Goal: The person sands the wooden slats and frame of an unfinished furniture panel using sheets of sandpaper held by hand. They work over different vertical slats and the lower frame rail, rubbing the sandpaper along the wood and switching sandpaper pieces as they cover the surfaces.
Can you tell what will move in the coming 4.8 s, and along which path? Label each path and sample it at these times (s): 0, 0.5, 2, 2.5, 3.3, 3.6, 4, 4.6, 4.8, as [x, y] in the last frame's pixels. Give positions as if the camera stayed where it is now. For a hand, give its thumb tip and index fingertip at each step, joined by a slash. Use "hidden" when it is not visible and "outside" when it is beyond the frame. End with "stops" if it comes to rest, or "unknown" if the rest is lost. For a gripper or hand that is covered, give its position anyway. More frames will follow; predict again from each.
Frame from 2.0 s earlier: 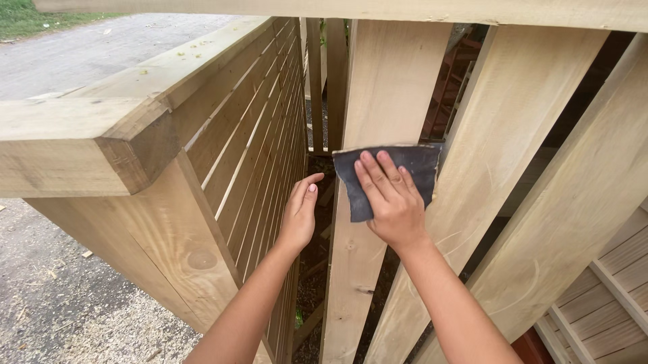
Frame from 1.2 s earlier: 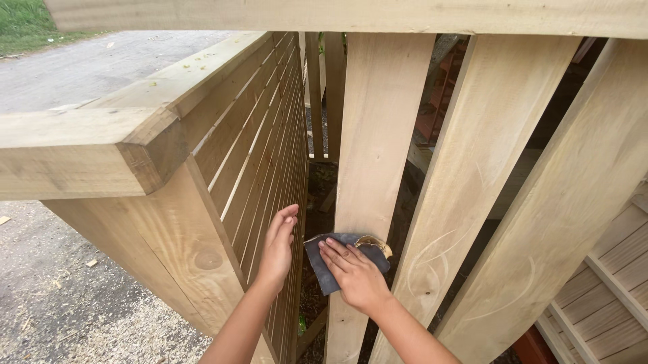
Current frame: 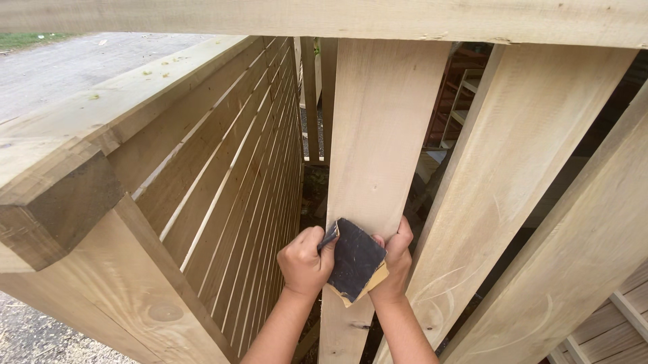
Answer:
dark gray sandpaper sheet: [354, 260] [341, 280] [318, 256] [315, 275] [300, 306] [398, 333] [419, 236] [413, 317] [400, 333]
left hand: [338, 228]/[323, 241] [326, 242]/[306, 260] [293, 231]/[283, 246] [302, 245]/[283, 261] [277, 273]/[278, 273] [370, 293]/[369, 271] [354, 238]/[380, 224] [365, 290]/[365, 254] [374, 307]/[371, 268]
right hand: [363, 233]/[398, 214] [363, 247]/[391, 228] [368, 267]/[366, 251] [362, 264]/[359, 251] [346, 316]/[350, 281] [404, 345]/[406, 307] [400, 254]/[415, 220] [407, 343]/[399, 324] [418, 347]/[387, 324]

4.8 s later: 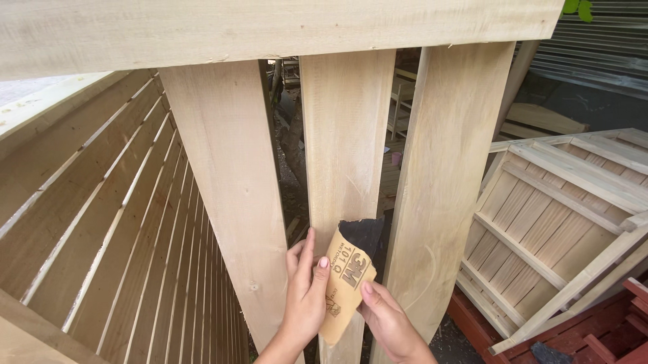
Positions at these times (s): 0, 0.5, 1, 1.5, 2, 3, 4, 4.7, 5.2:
dark gray sandpaper sheet: [350, 275] [344, 258] [374, 276] [360, 260] [443, 220] [362, 226] [351, 154] [357, 233] [380, 217]
left hand: [321, 256]/[312, 230] [286, 238]/[308, 231] [349, 232]/[346, 236] [311, 217]/[333, 224] [340, 214]/[324, 191] [316, 191]/[340, 193] [302, 195]/[331, 186] [307, 193]/[330, 194] [318, 195]/[315, 196]
right hand: [366, 279]/[338, 274] [359, 264]/[388, 230] [429, 309]/[388, 248] [392, 259]/[372, 257] [419, 242]/[434, 210] [330, 250]/[353, 215] [333, 191]/[333, 162] [339, 251]/[339, 219] [362, 238]/[377, 204]

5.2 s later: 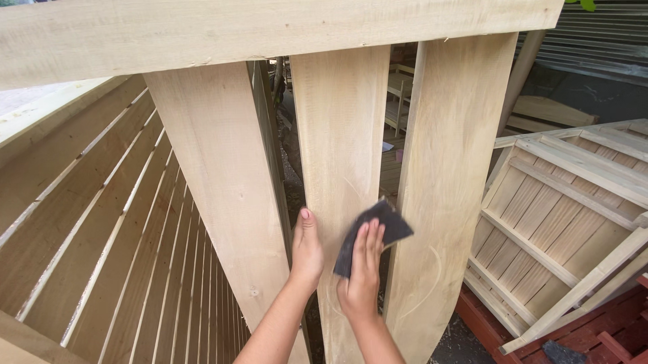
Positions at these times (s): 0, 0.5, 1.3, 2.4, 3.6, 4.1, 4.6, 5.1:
dark gray sandpaper sheet: [372, 235] [373, 227] [364, 229] [370, 220] [371, 249] [378, 271] [363, 270] [348, 268]
left hand: [306, 211]/[306, 209] [302, 215]/[309, 231] [308, 220]/[315, 233] [310, 218]/[317, 231] [316, 217]/[325, 228] [318, 216]/[328, 225] [315, 219]/[330, 219] [306, 214]/[308, 204]
right hand: [353, 256]/[367, 222] [361, 244]/[371, 200] [349, 245]/[389, 199] [354, 243]/[391, 198] [359, 259]/[387, 220] [365, 282]/[384, 235] [346, 285]/[383, 251] [327, 288]/[333, 240]

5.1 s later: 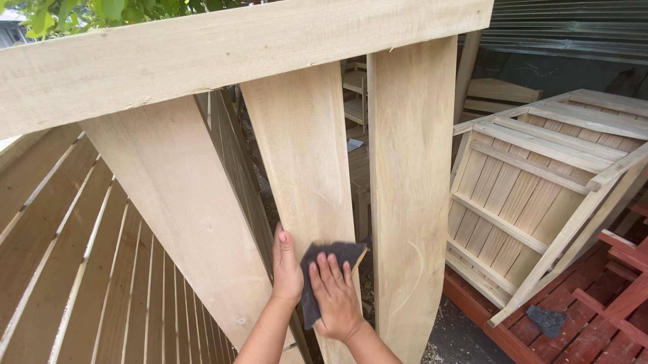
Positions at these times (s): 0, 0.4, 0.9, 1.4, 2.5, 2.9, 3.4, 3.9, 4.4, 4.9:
dark gray sandpaper sheet: [330, 277] [327, 170] [326, 273] [327, 270] [384, 215] [358, 190] [345, 194] [331, 237] [327, 250] [339, 251]
left hand: [280, 230]/[282, 218] [268, 257]/[271, 227] [259, 260]/[263, 249] [271, 259]/[274, 246] [372, 246]/[365, 203] [375, 211]/[368, 166] [364, 206]/[354, 170] [351, 250]/[334, 217] [340, 249]/[319, 229] [347, 253]/[331, 227]
right hand: [312, 300]/[311, 252] [318, 209]/[303, 166] [317, 291]/[305, 257] [314, 288]/[306, 250] [454, 243]/[446, 228] [411, 186]/[391, 185] [406, 196]/[381, 193] [390, 196]/[364, 195] [369, 208]/[357, 214] [368, 206]/[365, 218]

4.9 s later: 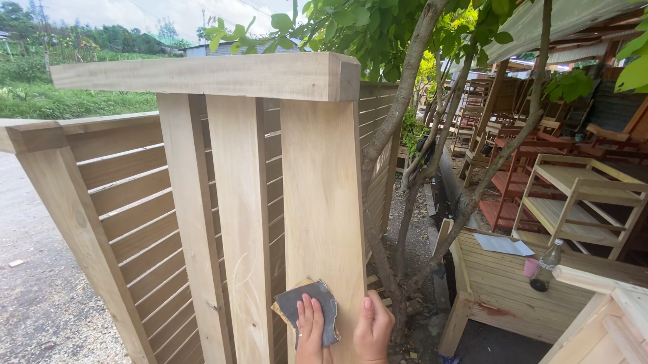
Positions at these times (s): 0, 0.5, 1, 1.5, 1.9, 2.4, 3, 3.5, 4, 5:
dark gray sandpaper sheet: [307, 311] [301, 295] [300, 229] [298, 247] [309, 228] [324, 324] outside outside outside outside
left hand: [318, 323]/[315, 284] [309, 303]/[306, 263] [301, 266]/[310, 222] [313, 280]/[309, 244] [321, 268]/[321, 229] [319, 334]/[326, 329] [348, 346]/[351, 325] outside/[357, 334] outside outside
right hand: [368, 297]/[364, 308] [367, 297]/[364, 309] [356, 293]/[356, 311] [352, 296]/[354, 311] [353, 295]/[355, 311] [367, 297]/[370, 287] [396, 362]/[404, 339] outside/[438, 361] outside/[367, 353] outside

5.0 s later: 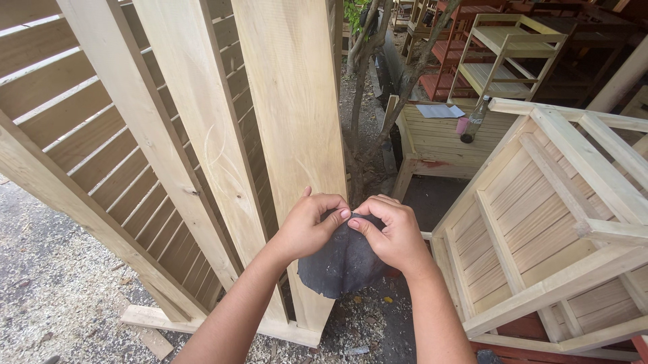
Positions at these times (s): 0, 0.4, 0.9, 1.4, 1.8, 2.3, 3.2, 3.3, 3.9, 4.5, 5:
dark gray sandpaper sheet: [342, 259] [344, 256] [359, 244] [322, 220] [326, 236] [448, 252] [488, 226] [454, 227] [356, 161] [389, 158] [321, 170]
worn gray sandpaper half-sheet: hidden hidden hidden [406, 237] [422, 249] [512, 243] outside outside hidden hidden hidden
left hand: [347, 212]/[345, 218] [342, 211]/[339, 215] [341, 194]/[337, 197] [328, 168]/[323, 174] [333, 183]/[329, 192] [450, 210]/[446, 208] [494, 196]/[491, 193] [464, 194]/[460, 188] [301, 124]/[297, 106] [260, 182]/[242, 159] [277, 56]/[238, 46]
right hand: [349, 222]/[358, 217] [359, 223]/[364, 215] [392, 201]/[389, 209] [419, 192]/[416, 201] [446, 209]/[442, 216] [546, 258]/[555, 247] [514, 217]/[541, 189] [468, 230]/[452, 194] [365, 174]/[356, 156] [385, 161]/[381, 144] [308, 166]/[336, 138]

